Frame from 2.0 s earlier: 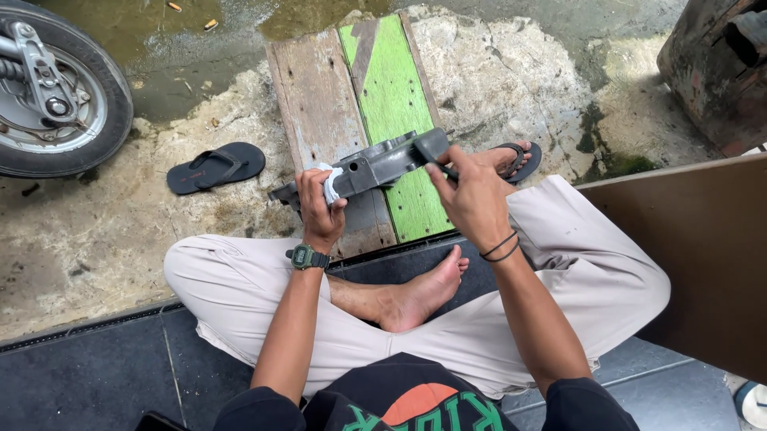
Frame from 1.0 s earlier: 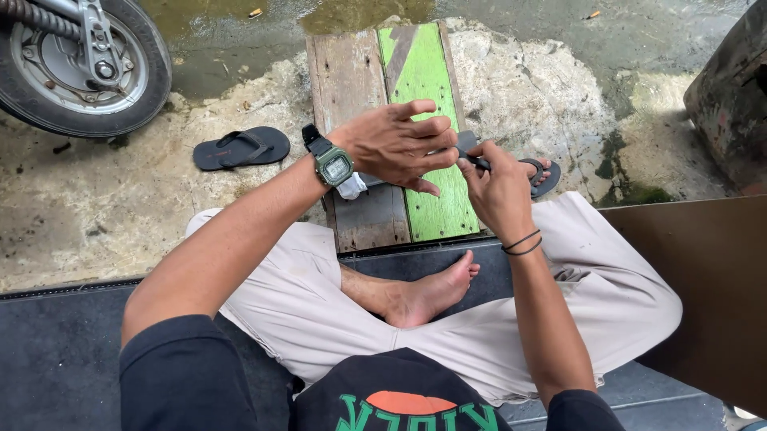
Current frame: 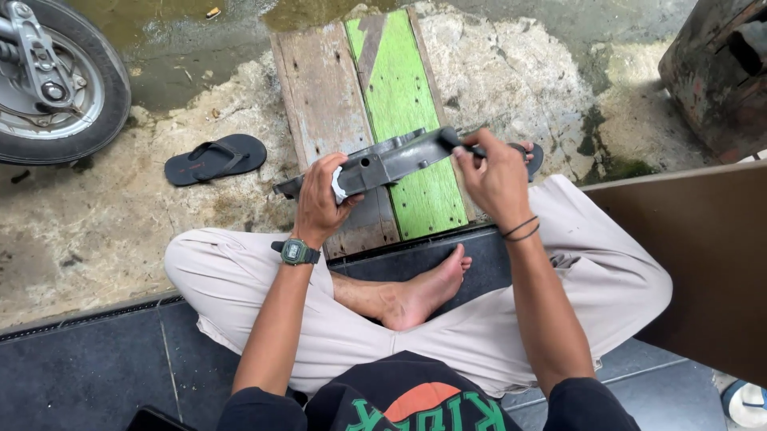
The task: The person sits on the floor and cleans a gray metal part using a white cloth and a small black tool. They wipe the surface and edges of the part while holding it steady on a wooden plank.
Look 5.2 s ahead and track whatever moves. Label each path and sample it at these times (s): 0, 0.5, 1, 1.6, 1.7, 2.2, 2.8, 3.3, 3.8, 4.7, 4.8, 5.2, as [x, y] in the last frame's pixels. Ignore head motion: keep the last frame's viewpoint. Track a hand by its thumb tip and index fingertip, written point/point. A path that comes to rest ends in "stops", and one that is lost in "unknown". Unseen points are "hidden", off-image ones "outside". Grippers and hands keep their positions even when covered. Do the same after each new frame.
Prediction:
gray metal engine casing with white cloth tucked in: [369, 168] [370, 168] [368, 167] [363, 169] [362, 169] [361, 171] [361, 171] [361, 169] [358, 167] [360, 164] [359, 160] [359, 153]
small black brush: [476, 151] [467, 159] [464, 152] [464, 144] [443, 154] [425, 134] [418, 112] [423, 120] [417, 191] [416, 187] [430, 177] [461, 175]
left hand: [366, 197]/[346, 158] [338, 202]/[328, 175] [356, 200]/[342, 169] [357, 201]/[341, 173] [357, 201]/[342, 172] [352, 201]/[341, 173] [353, 196]/[340, 173] [353, 198]/[341, 173] [357, 200]/[343, 171] [362, 195]/[346, 171] [358, 189]/[344, 167] [352, 176]/[338, 156]
right hand: [457, 153]/[462, 148] [442, 160]/[449, 158] [426, 148]/[442, 153] [429, 142]/[441, 150] [407, 154]/[420, 163] [394, 149]/[410, 154] [391, 128]/[404, 136] [376, 123]/[405, 130] [420, 208]/[406, 172] [414, 200]/[402, 172] [430, 181]/[419, 151] [430, 178]/[447, 175]

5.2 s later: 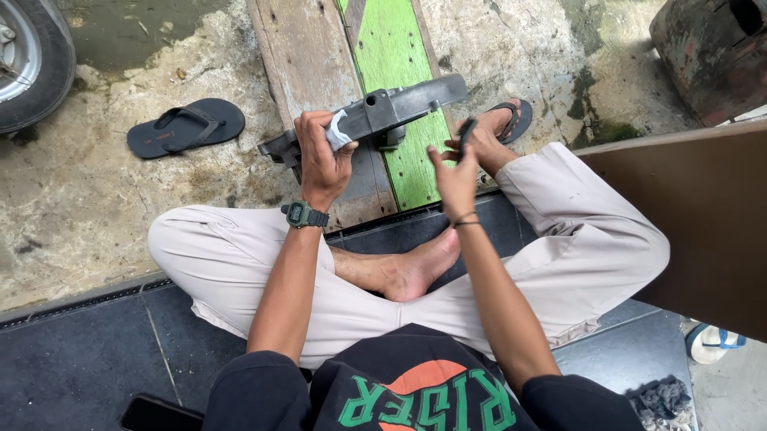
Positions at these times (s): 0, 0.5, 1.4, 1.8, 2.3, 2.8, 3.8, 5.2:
gray metal engine casing with white cloth tucked in: [366, 119] [368, 122] [374, 128] stops
small black brush: [463, 141] [413, 136] [466, 169] [421, 153] [423, 148] [433, 124] [439, 140] [427, 161]
left hand: [356, 145]/[336, 122] [360, 154]/[341, 130] [374, 164]/[352, 133] stops
right hand: [431, 145]/[447, 142] [394, 137]/[412, 128] [462, 169]/[462, 152] [413, 157]/[417, 152] [414, 158]/[417, 156] [433, 134]/[437, 130] [435, 148]/[438, 150] [415, 155]/[421, 155]

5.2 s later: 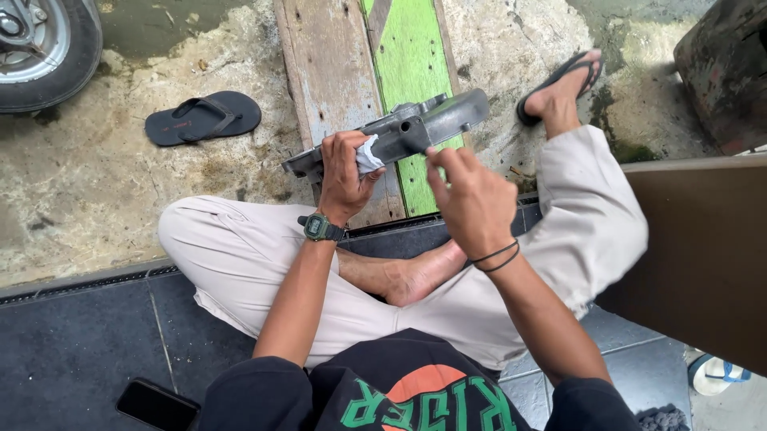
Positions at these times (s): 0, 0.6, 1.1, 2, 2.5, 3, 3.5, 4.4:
small black brush: [441, 171] [455, 160] [447, 165] [453, 155] [447, 151] [451, 157] [446, 162] [451, 164]
right hand: [430, 165]/[435, 165] [440, 156]/[447, 155] [436, 163]/[442, 161] [440, 155]/[444, 153] [440, 152]/[446, 149] [437, 156]/[444, 155] [434, 163]/[437, 162] [438, 161]/[443, 162]

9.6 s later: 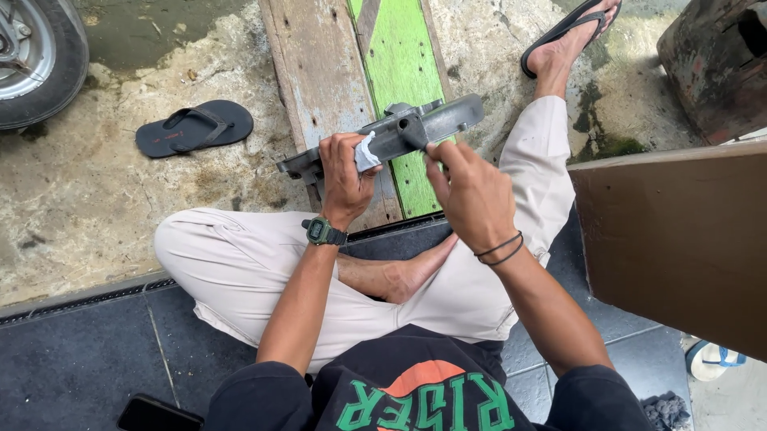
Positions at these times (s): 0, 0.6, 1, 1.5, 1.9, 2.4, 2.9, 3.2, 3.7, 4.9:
small black brush: [440, 164] [446, 150] [442, 149] [445, 138] [430, 159] [435, 160] [444, 157] [449, 151] [454, 152] [441, 167]
right hand: [426, 160]/[432, 160] [435, 149]/[442, 150] [430, 150]/[437, 150] [434, 138]/[444, 137] [414, 159]/[423, 158] [420, 162]/[426, 160] [434, 160]/[439, 155] [437, 151]/[445, 152] [446, 153]/[452, 151] [429, 166]/[434, 165]

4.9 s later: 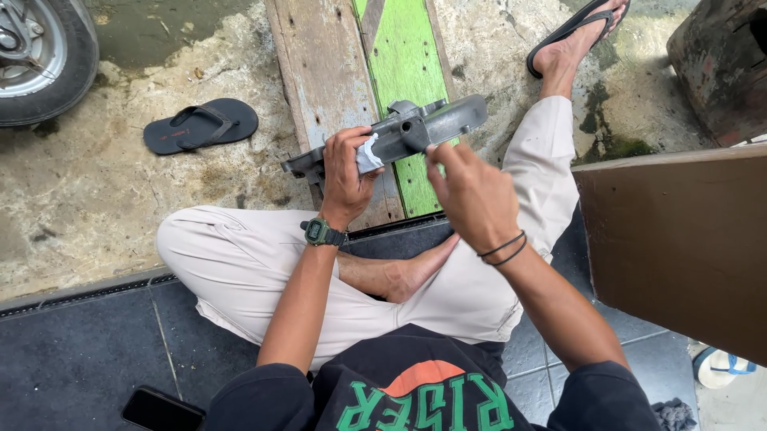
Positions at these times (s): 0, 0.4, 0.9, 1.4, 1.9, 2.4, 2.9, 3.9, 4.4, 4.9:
small black brush: [441, 166] [444, 145] [440, 148] [450, 157] [485, 138] [477, 142] [459, 156] [502, 125] [474, 139] [468, 149]
right hand: [429, 165]/[433, 164] [436, 146]/[444, 145] [430, 151]/[435, 153] [439, 154]/[443, 155] [470, 137]/[473, 134] [460, 141]/[463, 135] [443, 155]/[447, 153] [488, 118]/[494, 119] [456, 139]/[459, 133] [454, 149]/[456, 143]

